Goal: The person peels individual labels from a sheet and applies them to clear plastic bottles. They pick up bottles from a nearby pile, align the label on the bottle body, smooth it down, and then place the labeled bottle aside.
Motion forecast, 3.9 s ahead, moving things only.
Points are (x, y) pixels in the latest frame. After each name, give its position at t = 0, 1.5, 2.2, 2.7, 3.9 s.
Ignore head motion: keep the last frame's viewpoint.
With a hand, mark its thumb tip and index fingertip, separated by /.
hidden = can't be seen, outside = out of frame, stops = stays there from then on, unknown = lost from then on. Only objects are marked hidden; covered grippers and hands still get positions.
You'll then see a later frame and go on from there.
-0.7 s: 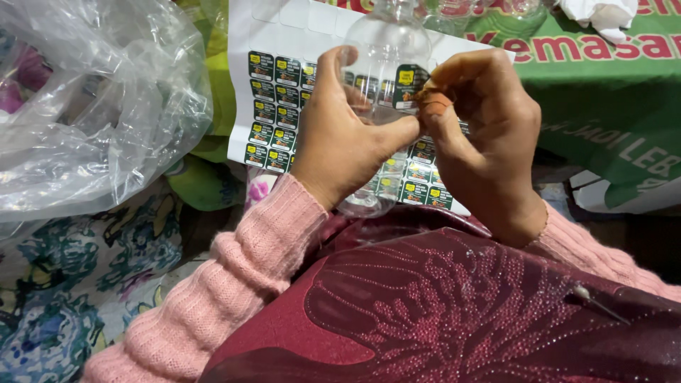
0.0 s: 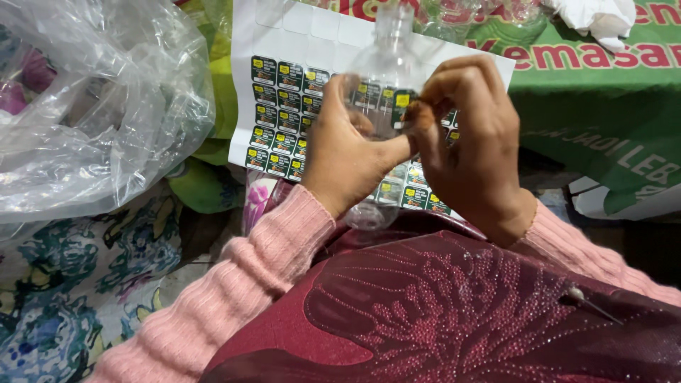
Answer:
clear plastic bottle: (381, 119) (381, 104) (382, 109) (386, 131) (408, 118)
small dark green and yellow label: (404, 109) (415, 97) (425, 101) (413, 115) (447, 82)
left hand: (419, 138)/(357, 82) (422, 126)/(342, 58) (408, 132)/(349, 67) (422, 142)/(369, 108) (356, 109)/(424, 98)
right hand: (420, 103)/(435, 101) (409, 103)/(427, 95) (421, 100)/(435, 106) (416, 119)/(441, 126) (448, 103)/(446, 83)

